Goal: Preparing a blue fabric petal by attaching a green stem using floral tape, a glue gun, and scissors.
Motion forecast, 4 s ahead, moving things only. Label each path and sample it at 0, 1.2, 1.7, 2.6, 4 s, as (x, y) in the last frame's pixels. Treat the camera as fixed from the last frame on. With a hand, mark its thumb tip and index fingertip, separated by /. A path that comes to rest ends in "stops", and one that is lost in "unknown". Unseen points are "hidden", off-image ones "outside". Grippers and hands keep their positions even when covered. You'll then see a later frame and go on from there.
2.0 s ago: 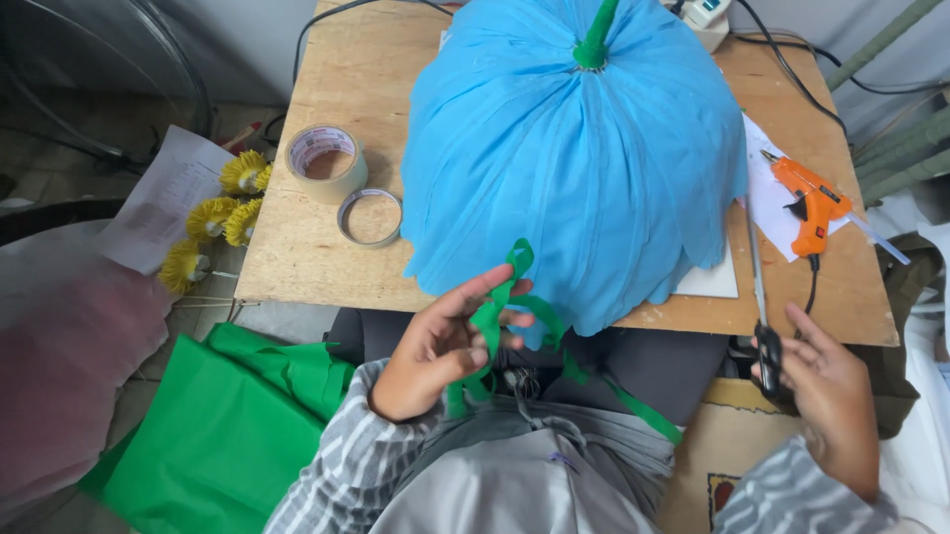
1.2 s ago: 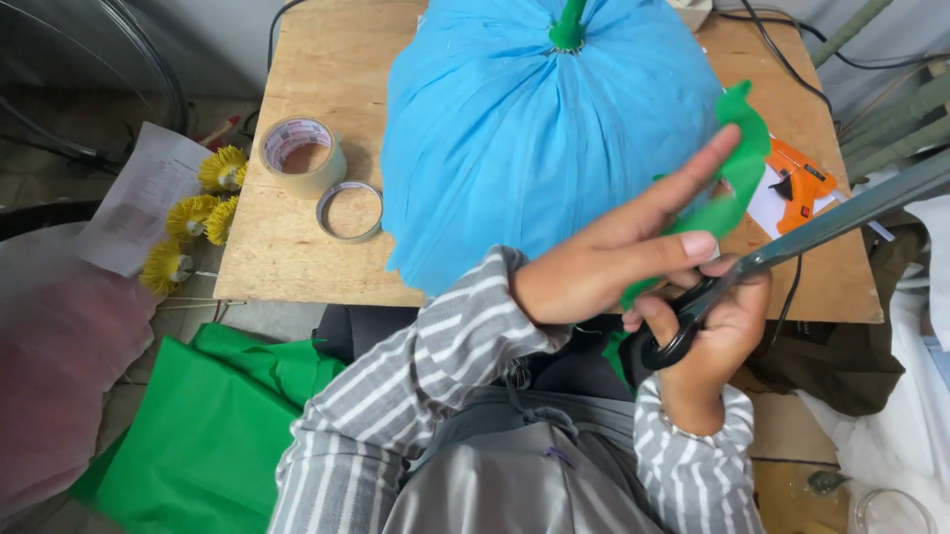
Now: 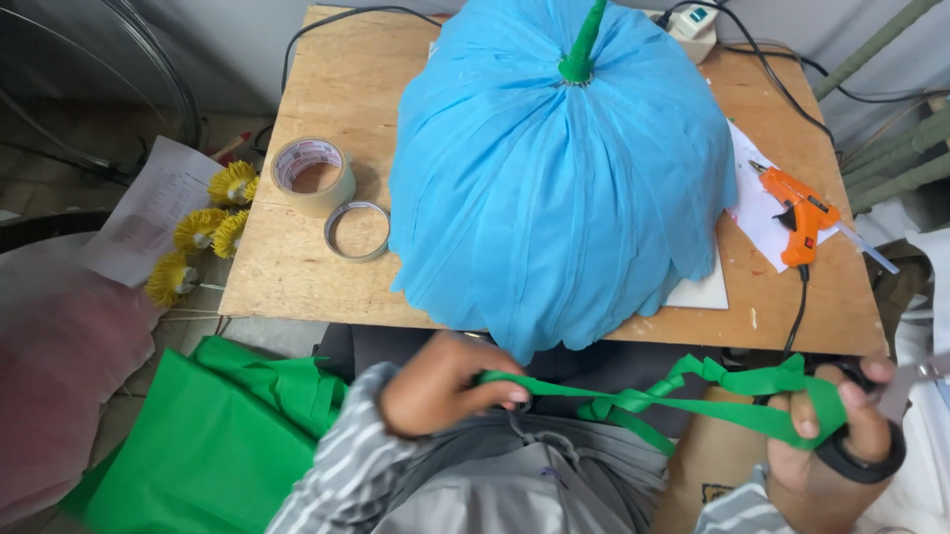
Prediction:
black-handled scissors: (898, 389) (736, 411) (730, 319) (705, 363) (683, 378)
long green fabric strip: (661, 398) (558, 413) (623, 415) (582, 370) (562, 380)
left hand: (527, 397)/(523, 397) (523, 404)/(523, 342) (619, 426)/(624, 374) (616, 304)/(640, 284) (569, 323)/(580, 283)
right hand: (843, 390)/(866, 378) (671, 462)/(690, 422) (658, 383)/(691, 349) (620, 393)/(665, 373) (670, 472)/(644, 374)

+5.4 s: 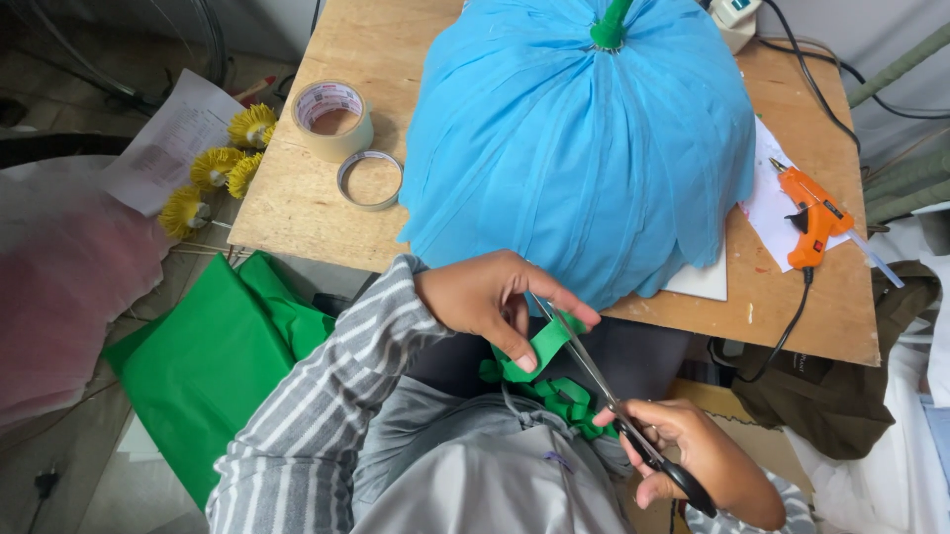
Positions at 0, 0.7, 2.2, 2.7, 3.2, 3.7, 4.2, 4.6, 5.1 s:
black-handled scissors: (615, 405) (612, 409) (634, 399) (591, 420) (585, 408) (723, 345) (752, 264) (745, 280) (743, 282)
long green fabric strip: (542, 378) (550, 386) (533, 377) (534, 390) (538, 403) (508, 367) (499, 288) stops
small green fabric piece: hidden hidden hidden hidden hidden hidden (272, 128) (351, 120) (431, 176)
left hand: (532, 371)/(589, 325) (541, 382)/(570, 360) (530, 353)/(535, 292) (512, 382)/(566, 347) (533, 408)/(577, 387) (435, 277)/(457, 223) (296, 132)/(279, 111) (358, 124)/(338, 94) (437, 176)/(431, 169)
right hand: (631, 499)/(598, 429) (642, 504)/(602, 442) (654, 485)/(603, 411) (643, 529)/(584, 453) (637, 521)/(573, 444) (671, 400)/(711, 339) (717, 293)/(758, 299) (721, 325)/(748, 309) (789, 243)/(808, 271)

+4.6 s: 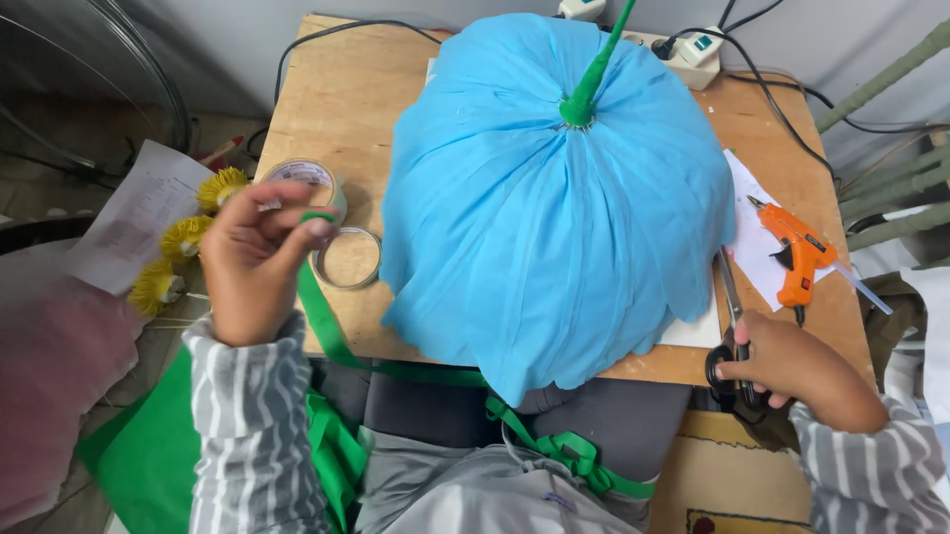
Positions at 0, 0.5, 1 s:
small green fabric piece: (318, 220) (408, 267) (363, 300)
orange glue gun: (800, 249) (798, 242) (831, 250)
left hand: (326, 222)/(301, 195) (413, 267)/(406, 260) (361, 304)/(355, 295)
right hand: (718, 369)/(744, 350) (776, 276)/(797, 303) (830, 290)/(818, 286)

